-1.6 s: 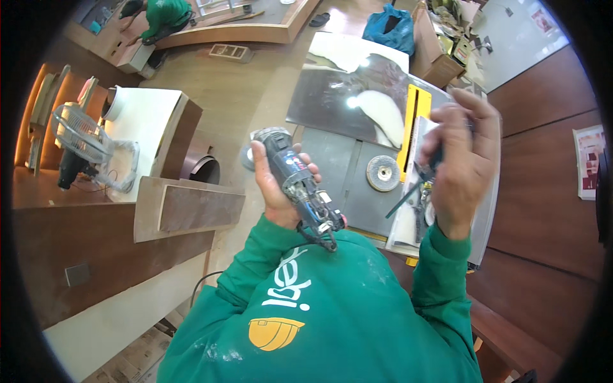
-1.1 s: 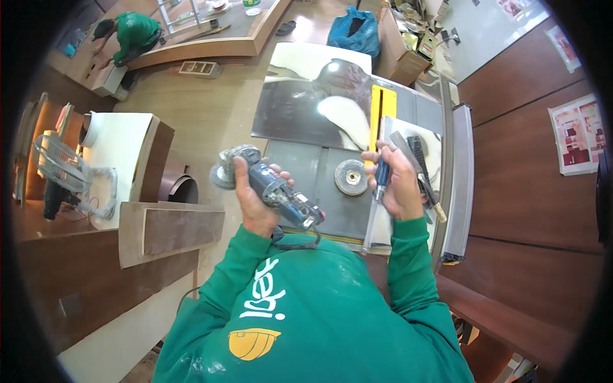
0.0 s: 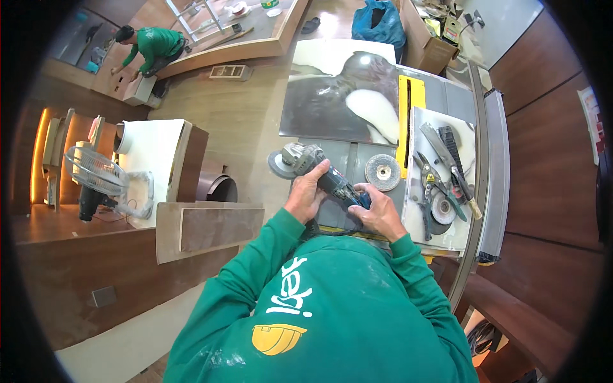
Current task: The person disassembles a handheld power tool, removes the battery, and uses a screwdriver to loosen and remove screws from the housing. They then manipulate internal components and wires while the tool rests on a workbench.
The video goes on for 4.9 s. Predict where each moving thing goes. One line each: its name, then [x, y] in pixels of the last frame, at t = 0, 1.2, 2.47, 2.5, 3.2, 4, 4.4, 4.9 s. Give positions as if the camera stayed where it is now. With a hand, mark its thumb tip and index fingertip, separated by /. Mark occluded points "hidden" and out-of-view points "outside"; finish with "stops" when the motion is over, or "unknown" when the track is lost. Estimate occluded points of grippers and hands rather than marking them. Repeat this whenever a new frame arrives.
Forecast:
blue-handled screwdriver: [362, 200] [359, 149] [331, 153] [330, 154] [324, 177] [318, 175] [360, 205] [356, 210]
left hand: [325, 161]/[328, 164] [356, 169]/[365, 180] [206, 113]/[237, 126] [203, 113]/[235, 126] [192, 104]/[232, 129] [262, 134]/[296, 146] [321, 179]/[329, 190] [315, 172]/[328, 177]
right hand: [351, 210]/[357, 187] [369, 121]/[360, 112] [363, 142]/[361, 138] [363, 143]/[360, 138] [312, 187]/[316, 160] [322, 191]/[329, 179] [350, 212]/[366, 204] [345, 219]/[362, 207]

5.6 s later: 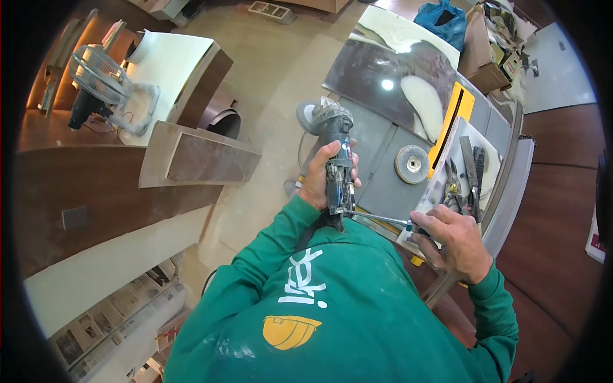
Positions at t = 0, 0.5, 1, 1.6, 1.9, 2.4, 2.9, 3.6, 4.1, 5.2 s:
angle grinder: [335, 153] [342, 136] [340, 136] [346, 137] [349, 138] [355, 139] [354, 133] [356, 129] [352, 130] [356, 123]
blue-handled screwdriver: [404, 224] [411, 217] [412, 217] [411, 223] [418, 224] [414, 229] [417, 228] [415, 226] [417, 222] [408, 232]
left hand: [333, 141]/[354, 144] [338, 132]/[359, 136] [338, 132]/[361, 136] [350, 136]/[366, 142] [356, 143]/[368, 151] [362, 143]/[372, 163] [363, 141]/[373, 160] [362, 139]/[372, 152] [357, 137]/[368, 157] [362, 142]/[374, 160]
right hand: [420, 240]/[415, 216] [427, 230]/[422, 207] [428, 230]/[421, 208] [431, 240]/[421, 211] [425, 235]/[421, 209] [424, 233]/[420, 221] [425, 244]/[421, 218] [419, 233]/[415, 221] [429, 238]/[404, 216] [415, 235]/[407, 225]

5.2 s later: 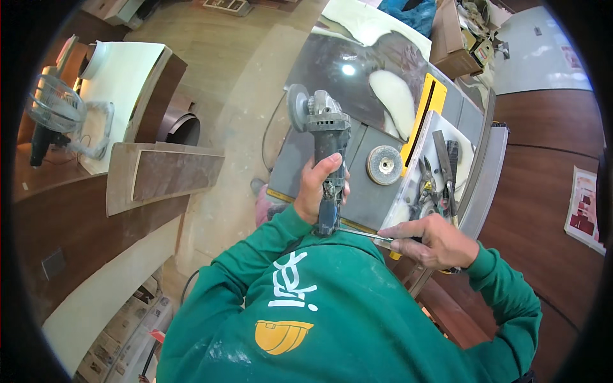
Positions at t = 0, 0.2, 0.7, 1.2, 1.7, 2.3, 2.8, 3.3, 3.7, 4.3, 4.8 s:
angle grinder: [329, 147] [316, 147] [306, 149] [263, 156] [190, 187] [167, 210] [139, 213] [79, 248] [120, 201] [154, 206] [155, 205]
blue-handled screwdriver: [387, 241] [408, 199] [357, 179] [363, 197] stops
dark grinder housing cover: hidden hidden hidden hidden [273, 221] [295, 282] [293, 252] [227, 267] [216, 303] [253, 275] [239, 273]
left hand: [332, 152]/[345, 167] [310, 141]/[332, 141] [294, 135]/[321, 132] [240, 144]/[274, 131] [167, 178]/[192, 166] [140, 202]/[164, 188] [110, 214]/[130, 177] [66, 272]/[57, 205] [81, 200]/[109, 177] [116, 205]/[138, 190] [121, 202]/[148, 183]
right hand: [395, 248]/[386, 236] [412, 208]/[411, 198] [349, 201]/[357, 189] [297, 219]/[290, 211] [279, 220]/[263, 216] [279, 272]/[277, 269] [309, 280]/[291, 236] [246, 297]/[233, 249] [239, 327]/[225, 287] [293, 221]/[246, 286] [278, 202]/[229, 291]

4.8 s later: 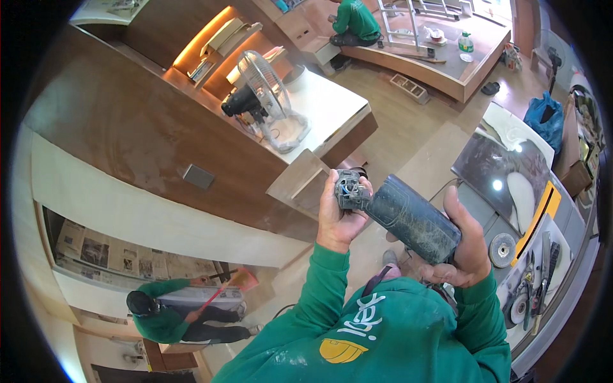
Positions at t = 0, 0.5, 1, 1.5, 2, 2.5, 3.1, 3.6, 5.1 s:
angle grinder: [351, 188] [347, 188] [344, 192] [344, 192] [329, 191] [341, 195] [345, 193] [368, 190] [449, 235]
dark grinder housing cover: [414, 219] [406, 204] [401, 210] [399, 224] [371, 281] [370, 282] [381, 282] [411, 258] [410, 285]
left hand: [329, 170]/[354, 173] [334, 172]/[355, 172] [332, 175]/[352, 176] [329, 176]/[349, 177] [307, 171]/[337, 167] [322, 175]/[348, 175] [326, 173]/[354, 173] [350, 170]/[377, 170] [443, 217]/[461, 240]
right hand: [452, 187]/[400, 228] [444, 165]/[394, 213] [443, 168]/[392, 213] [440, 186]/[393, 225] [403, 286]/[395, 269] [400, 283]/[391, 270] [403, 286]/[396, 268] [399, 287]/[399, 261] [397, 306]/[409, 288]

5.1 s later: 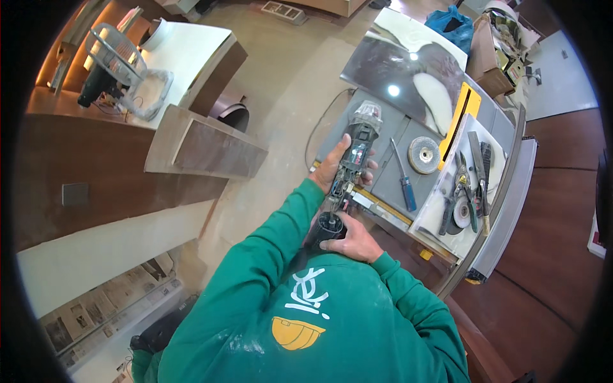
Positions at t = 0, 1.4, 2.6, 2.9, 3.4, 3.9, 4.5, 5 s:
angle grinder: [356, 150] [368, 153] [394, 153] stops
blue-handled screwdriver: [404, 180] [407, 181] [405, 226] [403, 221] [402, 223] [401, 220] [397, 216] [393, 215]
dark grinder housing cover: [329, 230] [342, 229] stops
left hand: [343, 133]/[372, 154] [358, 209]/[362, 199] [391, 213]/[391, 202] [391, 211]/[387, 203] [391, 210]/[385, 203] [391, 211]/[387, 200] [390, 212]/[388, 200] [388, 211]/[382, 203]
right hand: [324, 245]/[328, 220] [408, 190]/[416, 182] [422, 235]/[424, 245] [415, 232]/[423, 235] [417, 226]/[424, 246] [417, 234]/[428, 234] [413, 231]/[421, 226] [410, 231]/[418, 230]

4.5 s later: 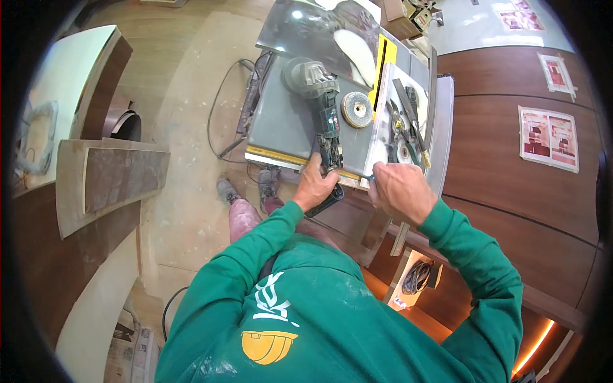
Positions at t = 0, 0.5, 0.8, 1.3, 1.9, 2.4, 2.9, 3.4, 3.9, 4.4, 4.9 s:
angle grinder: [325, 114] [324, 113] [323, 112] [318, 109] [311, 113] [308, 113] [305, 112] [303, 111] [310, 114] [316, 112] [317, 111]
blue-handled screwdriver: [370, 178] [365, 178] [361, 176] [380, 169] [329, 163] [324, 164] [318, 166] [315, 165] [336, 148] [366, 190] [363, 192]
left hand: [337, 173]/[329, 161] [332, 171]/[322, 166] [331, 170]/[321, 165] [325, 172]/[319, 162] [309, 169]/[302, 164] [303, 174]/[300, 176] [294, 173]/[292, 177] [289, 171]/[287, 174] [308, 174]/[303, 164] [319, 170]/[312, 163] [320, 171]/[313, 163]
right hand: [376, 185]/[383, 179] [373, 186]/[381, 183] [370, 184]/[375, 181] [389, 177]/[397, 175] [315, 142]/[312, 147] [312, 139]/[307, 144] [304, 142]/[301, 148] [302, 139]/[300, 144] [338, 148]/[334, 150] [372, 198]/[372, 185] [368, 200]/[375, 197]

